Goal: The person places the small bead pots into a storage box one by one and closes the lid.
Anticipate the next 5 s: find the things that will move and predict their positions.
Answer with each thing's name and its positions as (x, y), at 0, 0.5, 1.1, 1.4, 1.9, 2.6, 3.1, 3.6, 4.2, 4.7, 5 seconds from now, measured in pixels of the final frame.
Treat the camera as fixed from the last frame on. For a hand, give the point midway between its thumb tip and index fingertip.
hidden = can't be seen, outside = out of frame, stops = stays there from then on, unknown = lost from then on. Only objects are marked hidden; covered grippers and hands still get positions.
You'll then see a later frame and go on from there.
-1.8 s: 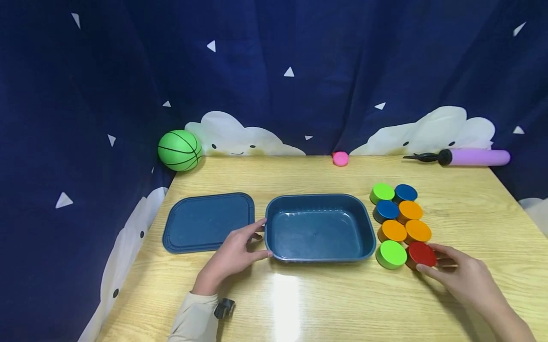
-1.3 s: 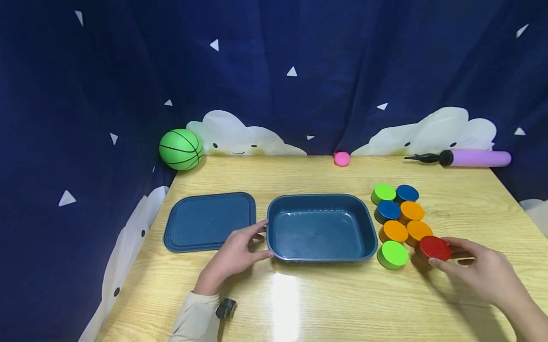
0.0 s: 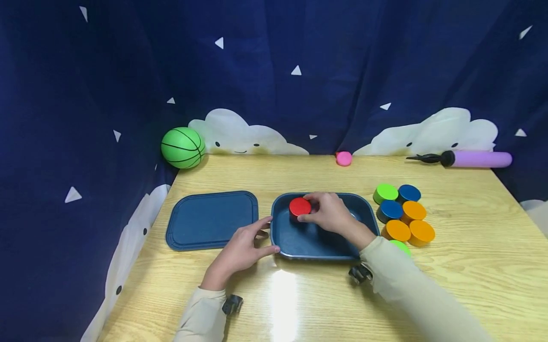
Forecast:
red-lidded bead pot: (300, 208) (288, 213) stops
right hand: (303, 209) (292, 213) (291, 213) (295, 210) (335, 204) (397, 232) (406, 248) (399, 255) (401, 257) (406, 255) (411, 252)

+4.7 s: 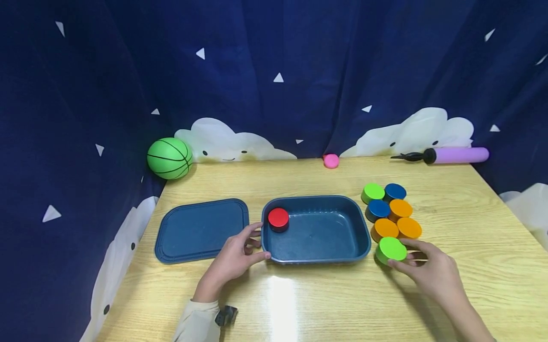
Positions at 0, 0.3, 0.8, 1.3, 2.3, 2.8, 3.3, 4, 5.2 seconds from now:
green-lidded bead pot: (391, 251) (393, 247) (385, 238) (357, 227) (307, 221) (298, 220) stops
right hand: (395, 252) (399, 249) (391, 239) (363, 227) (314, 220) (304, 220) (303, 219) (323, 215) (399, 245)

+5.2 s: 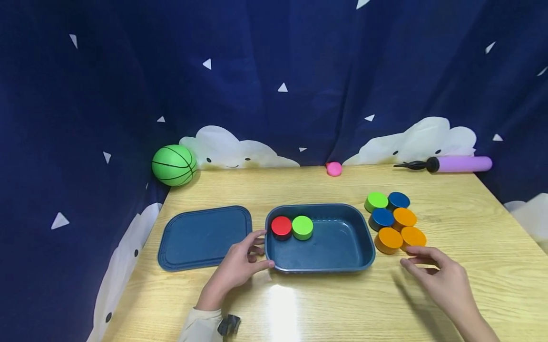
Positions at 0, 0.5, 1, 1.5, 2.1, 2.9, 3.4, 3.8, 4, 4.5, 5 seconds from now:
orange-lidded bead pot: (389, 240) (389, 240) (389, 240) (389, 240) (387, 239) (390, 235) (387, 228) (375, 224) (365, 223) (344, 221) (330, 223)
right hand: (404, 253) (404, 252) (400, 248) (395, 244) (392, 238) (393, 236) (392, 228) (380, 224) (368, 221) (349, 220) (334, 222)

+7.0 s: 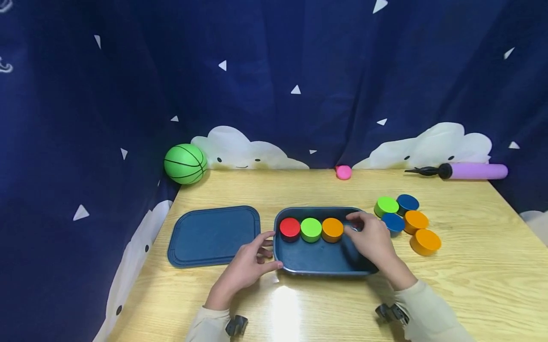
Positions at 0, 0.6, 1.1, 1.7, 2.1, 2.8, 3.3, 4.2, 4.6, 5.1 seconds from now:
orange-lidded bead pot: (426, 242) (426, 242) (426, 242) (426, 242) (429, 242) (429, 244) (428, 245) (420, 240) (397, 237) (361, 238)
right hand: (349, 222) (398, 221) (434, 232) (439, 234) (432, 238) (432, 240) (431, 240) (422, 239) (401, 235) (364, 236)

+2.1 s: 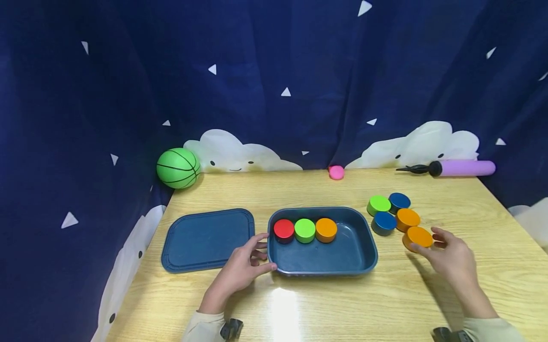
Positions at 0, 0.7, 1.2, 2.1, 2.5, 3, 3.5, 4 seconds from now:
orange-lidded bead pot: (418, 239) (419, 240) (418, 240) (410, 236) (389, 233) (353, 236) (323, 242) (300, 249)
right hand: (423, 235) (423, 237) (422, 237) (414, 236) (393, 233) (357, 235) (327, 242) (304, 248)

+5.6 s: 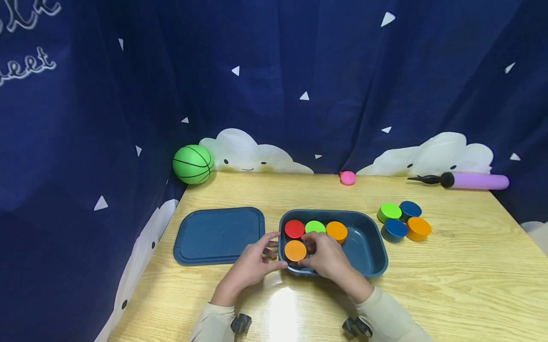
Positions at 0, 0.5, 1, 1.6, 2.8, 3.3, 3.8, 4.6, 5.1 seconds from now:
blue-lidded bead pot: (395, 230) (395, 230) (395, 230) (395, 230) (398, 229) (397, 230) (399, 229) (392, 220) (371, 229)
right hand: (302, 252) (327, 243) (376, 234) (408, 240) (400, 232) (399, 232) (401, 230) (393, 220) (372, 229)

